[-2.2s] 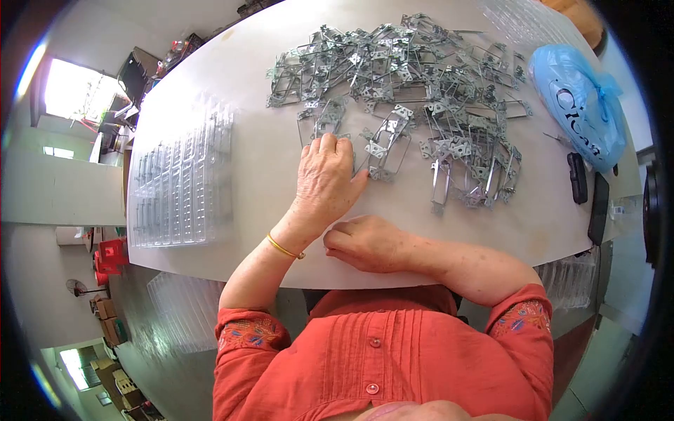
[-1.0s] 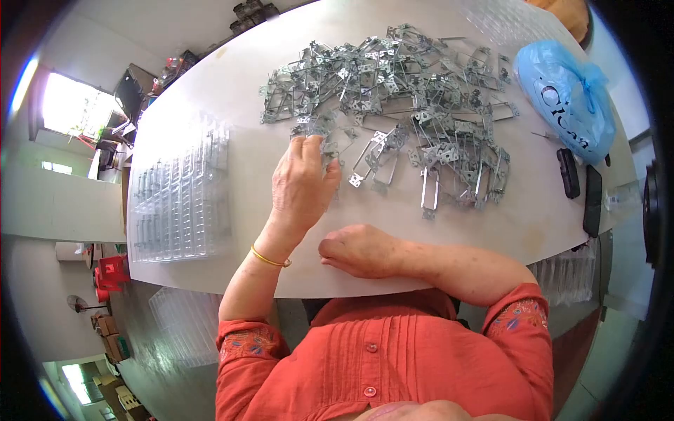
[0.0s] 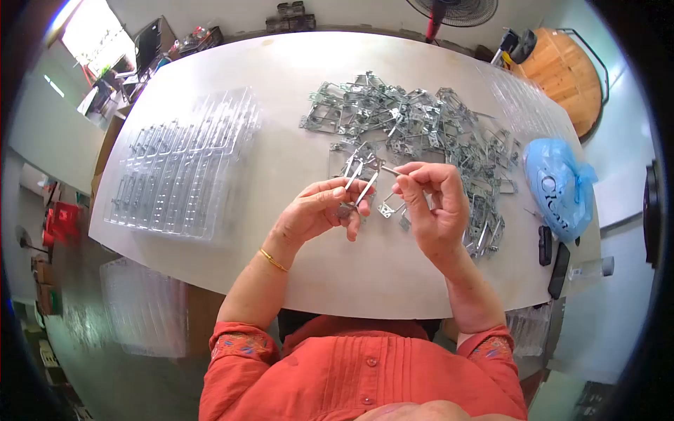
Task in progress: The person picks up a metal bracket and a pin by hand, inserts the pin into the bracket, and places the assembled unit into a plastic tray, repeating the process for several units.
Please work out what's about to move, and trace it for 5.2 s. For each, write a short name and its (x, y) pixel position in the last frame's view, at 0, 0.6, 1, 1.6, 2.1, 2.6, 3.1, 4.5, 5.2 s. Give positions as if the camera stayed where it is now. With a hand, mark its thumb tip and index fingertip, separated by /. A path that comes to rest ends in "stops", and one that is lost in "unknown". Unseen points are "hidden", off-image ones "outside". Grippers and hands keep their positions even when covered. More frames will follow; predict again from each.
metal bracket: (358, 186) (364, 195) (364, 195) (369, 203) (372, 202) (371, 197) (373, 200) (363, 196) (366, 202)
thin metal pin: (391, 171) (389, 172) (390, 177) (384, 181) (385, 183) (384, 178) (384, 180) (402, 178) (399, 182)
left hand: (341, 185)/(371, 188) (346, 195)/(372, 196) (353, 201)/(374, 197) (356, 211)/(376, 203) (358, 214)/(374, 198) (356, 209)/(373, 197) (360, 213)/(375, 200) (349, 201)/(373, 199) (352, 207)/(375, 203)
right hand: (403, 182)/(416, 177) (398, 182)/(411, 180) (399, 187)/(412, 186) (393, 192)/(404, 200) (401, 188)/(399, 208) (395, 190)/(401, 196) (401, 186)/(398, 198) (408, 186)/(421, 180) (401, 189)/(415, 189)

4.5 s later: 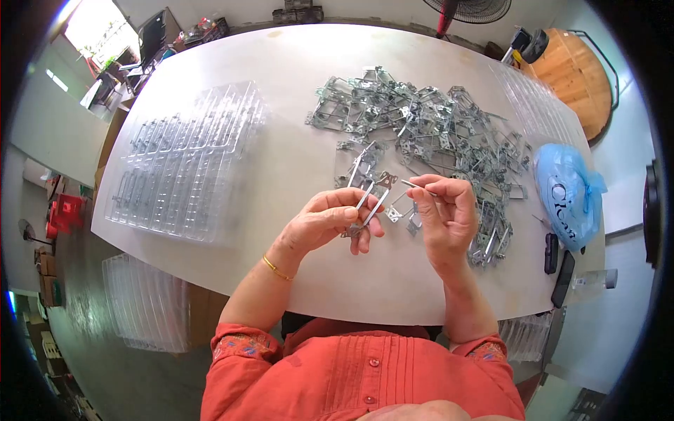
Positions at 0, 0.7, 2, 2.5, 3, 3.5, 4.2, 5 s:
metal bracket: (371, 203) (373, 209) (381, 219) (384, 240) (385, 240) (385, 239) (386, 235) (373, 209)
thin metal pin: (412, 185) (409, 190) (397, 197) (394, 206) (394, 204) (398, 201) (403, 197) (399, 190)
left hand: (355, 208)/(380, 206) (358, 215)/(382, 210) (366, 236)/(380, 218) (365, 256)/(382, 237) (367, 256)/(383, 236) (366, 255)/(383, 236) (366, 253)/(384, 238) (358, 228)/(374, 212)
right hand: (418, 195)/(432, 189) (411, 197)/(426, 198) (410, 192)/(400, 203) (400, 209)/(401, 217) (400, 206)/(402, 214) (398, 206)/(401, 214) (404, 193)/(406, 201) (402, 199)/(403, 197)

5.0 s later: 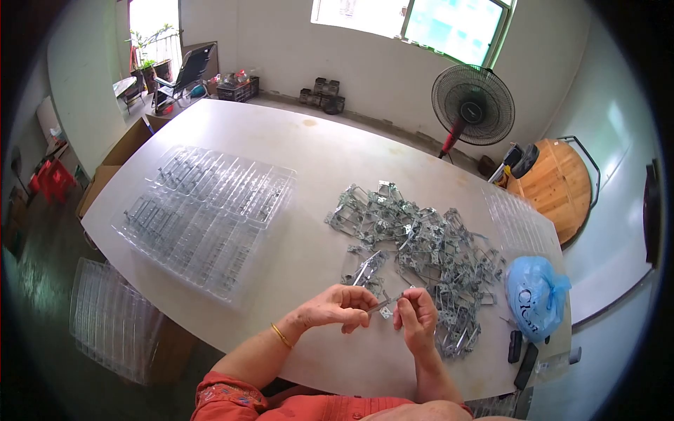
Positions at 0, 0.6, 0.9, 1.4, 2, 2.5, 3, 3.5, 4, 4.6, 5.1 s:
metal bracket: (379, 305) (379, 304) (380, 304) (380, 299) (369, 294) (374, 297) (376, 304) (373, 296) (376, 308) (371, 299) (332, 306)
left hand: (367, 318)/(378, 307) (368, 315)/(378, 306) (366, 314)/(377, 305) (367, 309)/(377, 304) (362, 290)/(376, 293) (367, 298)/(379, 297) (372, 313)/(379, 302) (368, 305)/(373, 299) (366, 303)/(379, 297) (362, 314)/(380, 282) (325, 289)/(343, 297)
right hand: (403, 300)/(403, 299) (401, 302)/(402, 301) (401, 301)/(402, 301) (403, 301)/(403, 300) (405, 298)/(404, 291) (400, 300)/(401, 294) (397, 303)/(398, 306) (404, 301)/(408, 301) (397, 308)/(402, 305) (400, 298)/(392, 298) (351, 347)/(342, 347)

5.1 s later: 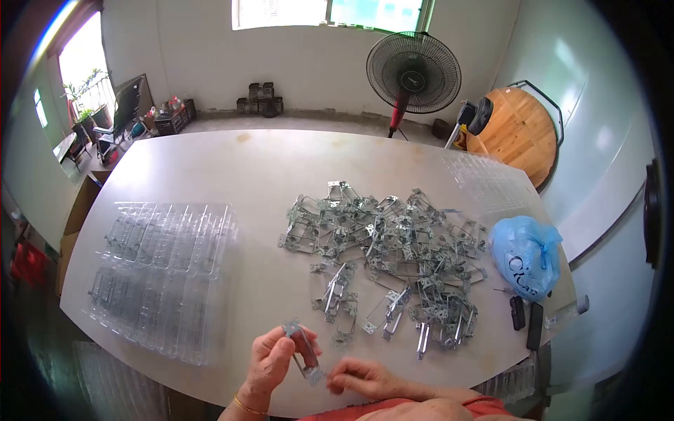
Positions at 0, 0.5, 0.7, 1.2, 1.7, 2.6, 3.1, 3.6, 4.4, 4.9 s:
metal bracket: (302, 352) (305, 350) (306, 352) (304, 352) (306, 352) (311, 352) (315, 352) (318, 356) (320, 359) (312, 345)
left hand: (288, 339)/(313, 336) (291, 337)/(317, 339) (291, 337)/(317, 341) (289, 337)/(312, 344) (294, 337)/(317, 343) (302, 333)/(322, 339) (306, 336)/(324, 337) (313, 340)/(326, 337) (321, 356)/(336, 337) (308, 345)/(327, 323)
right hand: (339, 378)/(332, 379) (330, 384)/(324, 390) (330, 387)/(324, 391) (331, 382)/(325, 387) (333, 380)/(326, 388) (331, 387)/(328, 393) (331, 386)/(328, 392) (335, 378)/(330, 386) (335, 374)/(332, 379) (336, 374)/(333, 377)

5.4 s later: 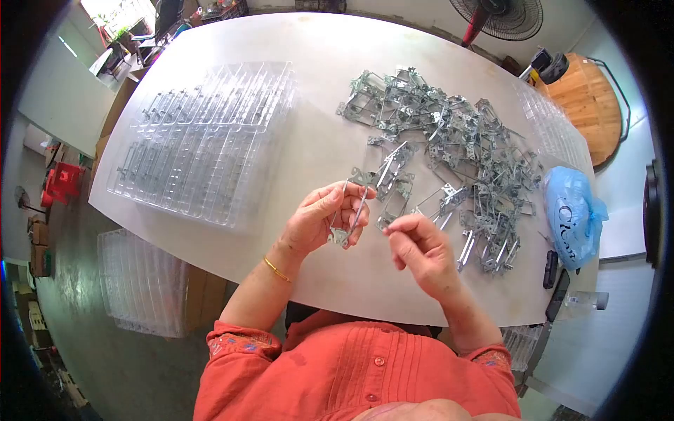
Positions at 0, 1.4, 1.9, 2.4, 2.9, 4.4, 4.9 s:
metal bracket: (349, 208) (355, 224) (357, 228) (355, 227) (355, 218) (362, 229) (368, 238)
thin metal pin: (385, 228) (386, 203) (390, 207) (389, 208) (399, 201) (386, 211) (385, 220)
left hand: (336, 183)/(371, 192) (360, 214)/(377, 209) (366, 222)/(379, 214) (364, 218)/(380, 210) (358, 203)/(379, 206) (373, 227)/(380, 217) (378, 247)/(383, 236)
right hand: (395, 238)/(392, 233) (400, 217)/(403, 211) (403, 220)/(407, 214) (401, 221)/(405, 215) (410, 212)/(413, 207) (394, 222)/(396, 206) (391, 228)/(390, 230)

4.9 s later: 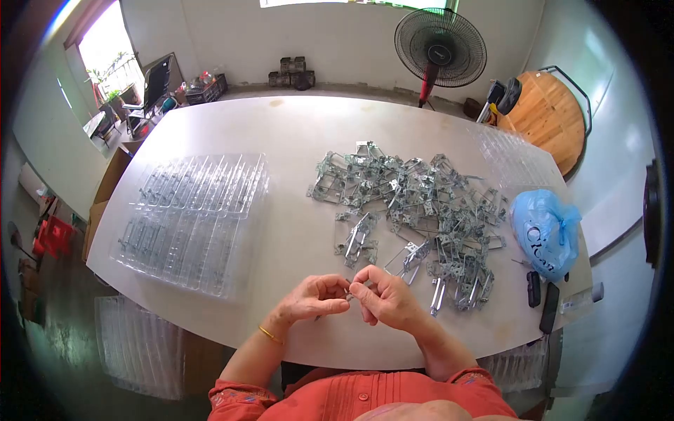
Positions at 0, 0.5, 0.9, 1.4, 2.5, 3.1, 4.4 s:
metal bracket: (339, 299) (349, 309) (331, 290) (331, 289) (330, 292) (339, 299) (340, 302)
thin metal pin: (351, 282) (358, 278) (357, 274) (349, 278) (349, 278) hidden (370, 279)
left hand: (349, 305)/(353, 296) (351, 319)/(358, 305) (336, 288)/(347, 277) (338, 290)/(347, 282) (336, 293)/(348, 283) (337, 310)/(349, 295) (344, 305)/(356, 301)
right hand: (356, 288)/(356, 290) (359, 286)/(364, 284) (363, 279)/(364, 279) (358, 282)/(358, 275) (359, 285)/(359, 276) (361, 280)/(347, 283) (373, 271)/(375, 271)

